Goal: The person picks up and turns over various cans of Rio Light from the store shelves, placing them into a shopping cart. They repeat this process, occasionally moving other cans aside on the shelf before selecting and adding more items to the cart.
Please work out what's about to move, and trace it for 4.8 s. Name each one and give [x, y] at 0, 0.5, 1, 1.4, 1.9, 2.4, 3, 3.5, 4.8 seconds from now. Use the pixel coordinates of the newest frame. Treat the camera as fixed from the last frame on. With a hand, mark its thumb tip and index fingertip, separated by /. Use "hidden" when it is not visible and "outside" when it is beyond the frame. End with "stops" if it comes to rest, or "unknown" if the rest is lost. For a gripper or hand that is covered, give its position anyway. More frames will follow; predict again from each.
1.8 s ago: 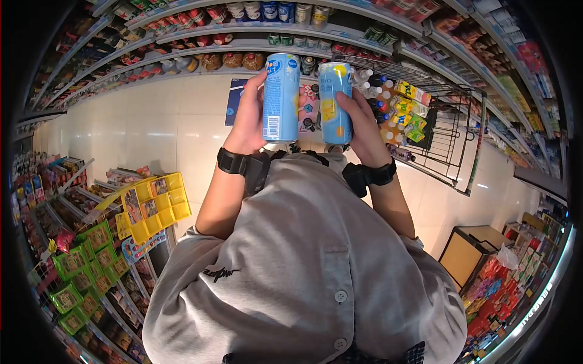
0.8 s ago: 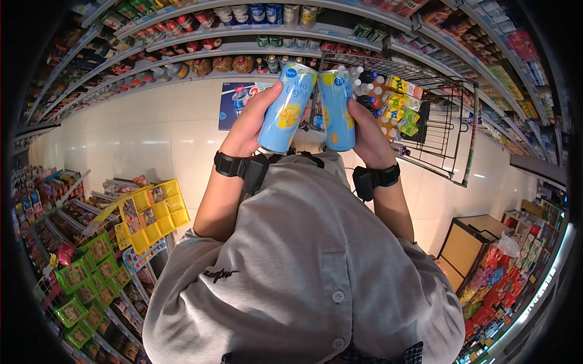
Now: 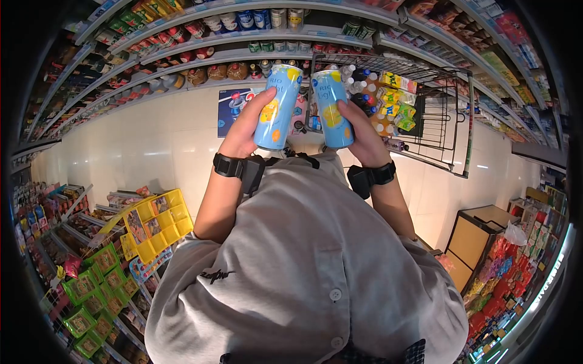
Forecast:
light blue lemon Rio can: [278, 106] [280, 107] [273, 102] [277, 107] [285, 94] [290, 98] [300, 91] [327, 85] [392, 103]
light blue lemon Rio can: [332, 109] [337, 105] [334, 107] [337, 113] [334, 119] [340, 110] [341, 105] [375, 104] [378, 123]
left hand: [271, 88]/[291, 92] [271, 91]/[297, 93] [260, 89]/[282, 87] [266, 88]/[296, 92] [271, 76]/[296, 82] [275, 81]/[302, 84] [288, 75]/[308, 79] [316, 67]/[341, 79] [389, 112]/[383, 97]
right hand: [343, 102]/[329, 97] [347, 98]/[329, 95] [347, 101]/[329, 98] [348, 108]/[328, 105] [346, 111]/[324, 107] [358, 95]/[329, 105] [351, 96]/[334, 101] [390, 97]/[360, 94] [384, 118]/[379, 123]

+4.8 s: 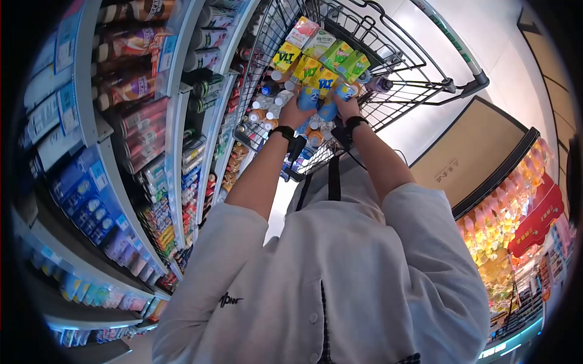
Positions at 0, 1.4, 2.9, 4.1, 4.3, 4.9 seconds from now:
light blue lemon Rio can: [308, 97] [267, 76] [256, 89] stops
light blue lemon Rio can: [337, 98] [334, 98] [327, 114] stops
light blue lemon Rio can: hidden hidden [98, 319] [108, 333] [128, 325] [204, 258]
light blue lemon Rio can: hidden hidden [93, 320] [103, 340] [132, 343] [220, 284]
left hand: [317, 111]/[298, 96] [266, 91]/[258, 73] [118, 315]/[113, 316] [112, 331]/[107, 346] [136, 335]/[115, 328] [181, 266]/[187, 249]
right hand: [332, 94]/[337, 95] [333, 93]/[343, 97] [111, 308]/[102, 305] [104, 326]/[86, 327] [133, 329]/[112, 326] [226, 276]/[224, 263]

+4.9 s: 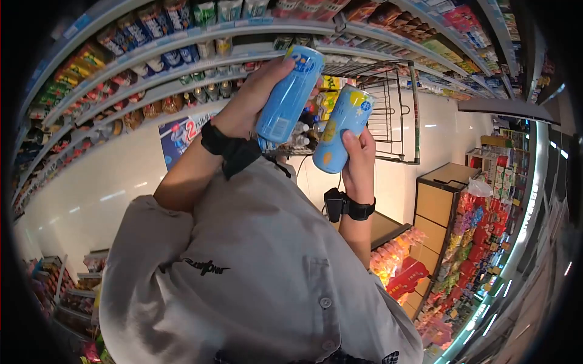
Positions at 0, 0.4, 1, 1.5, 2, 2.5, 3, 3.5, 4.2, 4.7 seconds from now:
light blue lemon Rio can: [290, 95] [293, 97] [301, 98] [287, 87] [272, 84] [274, 101] [317, 113] [360, 131] [367, 134] [368, 128]
light blue lemon Rio can: [343, 129] [351, 127] [342, 119] [333, 105] [316, 95] [317, 106] [368, 126] [405, 138] [417, 146] [414, 140]
left hand: [291, 59]/[310, 67] [285, 59]/[313, 76] [301, 65]/[325, 84] [283, 52]/[310, 68] [263, 54]/[288, 68] [260, 72]/[286, 86] [317, 92]/[325, 100] [364, 110]/[370, 118] [376, 117]/[374, 120] [378, 113]/[374, 116]
right hand: [342, 131]/[340, 119] [376, 124]/[338, 115] [366, 112]/[329, 104] [361, 99]/[324, 88] [346, 85]/[307, 82] [344, 99]/[310, 97] [379, 116]/[356, 109] [408, 129]/[391, 121] [417, 142]/[403, 129] [414, 136]/[399, 122]

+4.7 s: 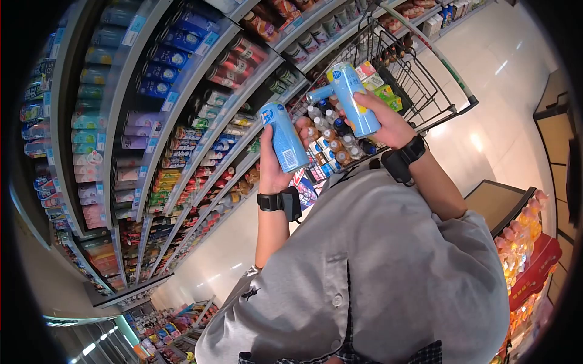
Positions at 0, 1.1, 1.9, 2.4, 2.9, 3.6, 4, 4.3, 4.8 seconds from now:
light blue lemon Rio can: [283, 137] [285, 141] [286, 140] [290, 133] [296, 145] [282, 156] [273, 145] [286, 125] [338, 100]
light blue lemon Rio can: [353, 100] [352, 102] [339, 103] [330, 114] [334, 123] [338, 125] [354, 134] [335, 137] [340, 119]
left hand: [267, 125]/[293, 118] [270, 130]/[292, 123] [287, 134]/[287, 129] [308, 146]/[285, 121] [286, 136]/[299, 132] [275, 145]/[291, 143] [267, 135]/[278, 137] [291, 122]/[292, 119] [339, 107]/[333, 96]
right hand: [356, 94]/[342, 91] [353, 88]/[341, 102] [335, 117]/[333, 97] [336, 140]/[325, 100] [332, 126]/[323, 115] [332, 121]/[328, 121] [347, 127]/[349, 129] [330, 133]/[334, 133] [331, 116]/[335, 124]

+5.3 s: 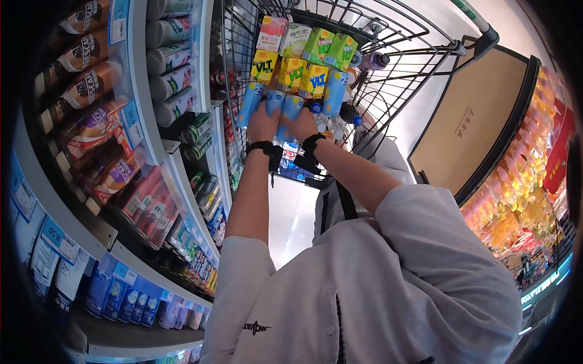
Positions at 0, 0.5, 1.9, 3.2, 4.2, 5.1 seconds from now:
teal green grape Rio can: hidden hidden hidden outside outside [243, 308]
teal green grape Rio can: hidden hidden hidden outside outside [252, 311]
left hand: [279, 109]/[262, 103] [272, 125]/[260, 123] [259, 146]/[263, 142] outside outside [242, 316]/[228, 309]
right hand: [281, 119]/[301, 113] [285, 112]/[302, 114] [310, 144]/[315, 149] outside outside [251, 317]/[244, 301]

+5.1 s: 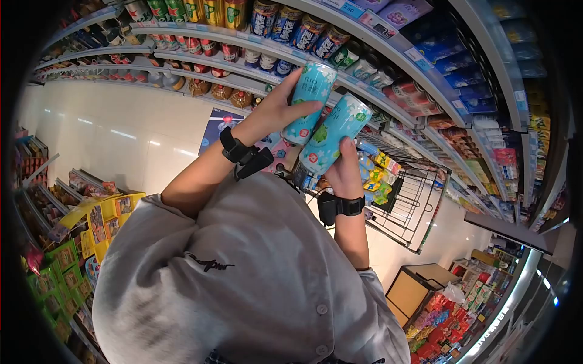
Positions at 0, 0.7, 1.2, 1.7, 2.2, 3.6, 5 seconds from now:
teal green grape Rio can: [308, 103] [292, 116] [297, 128] [297, 129] [289, 125] [317, 134] [382, 181]
teal green grape Rio can: [334, 135] [327, 140] [330, 143] [326, 143] [328, 149] [357, 174] [413, 218]
left hand: [319, 101]/[318, 72] [304, 118]/[298, 95] [309, 134]/[308, 108] [307, 133]/[307, 109] [292, 103]/[311, 118] [322, 117]/[331, 132] [396, 174]/[393, 190]
right hand: [346, 139]/[331, 119] [345, 138]/[326, 128] [350, 141]/[327, 133] [347, 142]/[325, 131] [347, 143]/[327, 133] [371, 173]/[355, 157] [421, 219]/[413, 206]

